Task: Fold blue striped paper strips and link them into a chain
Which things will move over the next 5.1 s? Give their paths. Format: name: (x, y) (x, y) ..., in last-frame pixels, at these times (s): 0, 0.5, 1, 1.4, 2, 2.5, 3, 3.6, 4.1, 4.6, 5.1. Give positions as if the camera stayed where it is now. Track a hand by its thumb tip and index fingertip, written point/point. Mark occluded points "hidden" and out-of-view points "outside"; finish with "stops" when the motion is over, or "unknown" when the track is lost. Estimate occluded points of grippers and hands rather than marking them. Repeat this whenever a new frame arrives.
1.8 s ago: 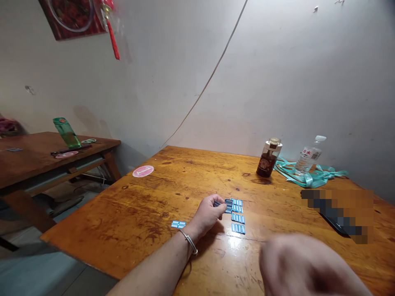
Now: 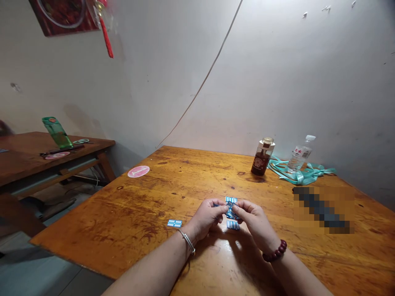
bunch of blue striped paper strips: (228, 209) (227, 208) (228, 208) (228, 208) (224, 203) (228, 207) (229, 208) (228, 213) (224, 216) (225, 214) (222, 213)
left hand: (230, 208)/(228, 210) (229, 207)/(226, 209) (228, 208)/(227, 210) (229, 207)/(229, 211) (225, 203)/(224, 204) (230, 209)/(229, 212) (232, 211)/(229, 213) (233, 215)/(233, 218) (231, 208)/(234, 214) (230, 207)/(229, 214) (227, 204)/(232, 211)
right hand: (234, 205)/(233, 213) (236, 206)/(233, 210) (235, 207)/(233, 213) (233, 207)/(231, 208) (238, 204)/(236, 196) (237, 204)/(238, 207) (240, 202)/(239, 205) (234, 214)/(234, 210) (233, 212)/(238, 216) (232, 213)/(233, 214) (234, 210)/(228, 199)

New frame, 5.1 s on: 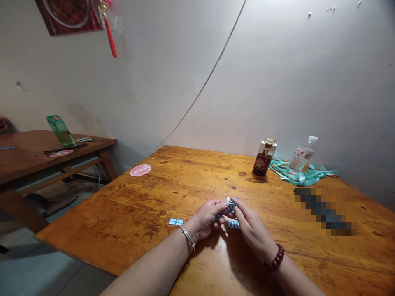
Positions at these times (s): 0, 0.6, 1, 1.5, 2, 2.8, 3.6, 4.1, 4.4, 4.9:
bunch of blue striped paper strips: (223, 212) (224, 212) (222, 211) (223, 213) (221, 210) (223, 209) (225, 203) stops
blue striped paper strip: hidden hidden hidden hidden (234, 205) (228, 213) (235, 207) (231, 211) stops
left hand: (228, 203)/(233, 210) (230, 205)/(234, 211) (226, 201)/(232, 207) (225, 199)/(232, 207) (216, 194)/(227, 199) (218, 194)/(228, 198) (224, 200)/(222, 200) (230, 206)/(225, 206) stops
right hand: (235, 210)/(229, 199) (234, 212)/(230, 200) (236, 208)/(233, 209) (235, 208)/(234, 211) (239, 209)/(234, 202) (232, 210)/(232, 219) (237, 207)/(237, 200) (233, 209)/(233, 208) (231, 210)/(231, 210) (232, 209)/(227, 202)

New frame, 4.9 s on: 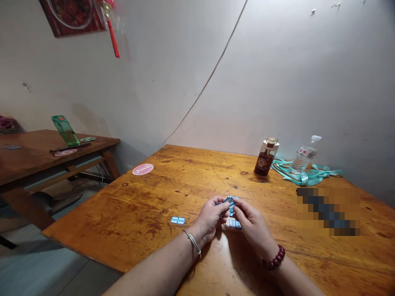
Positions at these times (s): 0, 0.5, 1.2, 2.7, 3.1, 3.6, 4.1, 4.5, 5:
bunch of blue striped paper strips: (226, 203) (223, 212) (219, 225) hidden (221, 228) (221, 223) (228, 221) (221, 214) hidden
blue striped paper strip: (232, 209) (222, 243) (229, 238) (228, 243) (228, 243) (234, 235) (241, 231) (236, 234) (238, 234)
left hand: (231, 203)/(227, 204) (218, 191)/(219, 197) (228, 242)/(226, 238) (228, 242)/(228, 243) (228, 242)/(227, 244) (233, 238)/(230, 236) (242, 233)/(235, 233) (229, 222)/(227, 223) (231, 238)/(235, 240)
right hand: (234, 208)/(229, 201) (233, 238)/(229, 243) (231, 238)/(230, 241) (237, 241)/(236, 244) (238, 241)/(238, 248) (242, 235)/(240, 241) (245, 228)/(244, 231) (246, 232)/(244, 235) (246, 229)/(243, 232)

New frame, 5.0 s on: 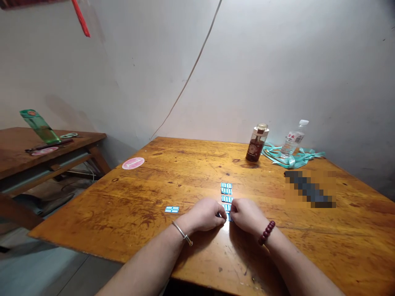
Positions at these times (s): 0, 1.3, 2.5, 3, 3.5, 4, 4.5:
bunch of blue striped paper strips: hidden (215, 195) (222, 202) (221, 201) stops
left hand: (222, 221)/(227, 223) (209, 179)/(223, 187) (224, 203)/(232, 193) (227, 204)/(234, 191) (221, 191)/(230, 191) stops
right hand: (236, 211)/(234, 215) (235, 193)/(234, 199) (230, 197)/(229, 197) (227, 199)/(224, 198) (229, 198)/(224, 195) (233, 197)/(232, 198) (230, 199)/(221, 195)

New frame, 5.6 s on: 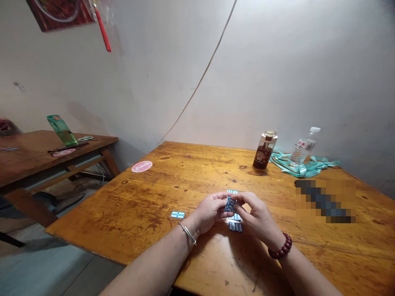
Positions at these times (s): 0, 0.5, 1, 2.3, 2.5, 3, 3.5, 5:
left hand: (232, 203)/(239, 197) (231, 201)/(236, 194) (229, 200)/(227, 190) (231, 202)/(235, 200) (230, 201)/(234, 199) (229, 198)/(233, 199) (230, 198)/(234, 200) (230, 201)/(228, 200)

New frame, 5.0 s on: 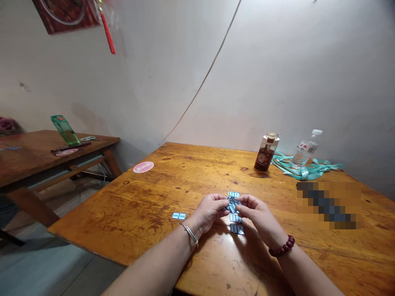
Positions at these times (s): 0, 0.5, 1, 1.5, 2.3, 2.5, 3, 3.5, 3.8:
bunch of blue striped paper strips: (231, 203) (230, 203) (232, 203) (232, 204) (232, 203) (232, 204) (225, 196) (221, 192) (222, 193)
blue striped paper strip: (233, 208) (234, 207) (235, 207) (235, 209) (234, 208) (234, 209) (242, 201) (250, 195) (247, 195)
left hand: (232, 203)/(230, 202) (231, 200)/(229, 201) (230, 200)/(230, 200) (234, 205)/(232, 204) (232, 202)/(231, 203) (233, 204)/(231, 205) (225, 194)/(223, 194) (221, 191)/(219, 191) (221, 192)/(219, 191)
right hand: (237, 205)/(236, 203) (238, 204)/(241, 206) (240, 203)/(241, 204) (238, 204)/(238, 203) (238, 202)/(240, 205) (238, 203)/(239, 206) (247, 197)/(245, 190) (254, 194)/(256, 193) (252, 195)/(254, 195)

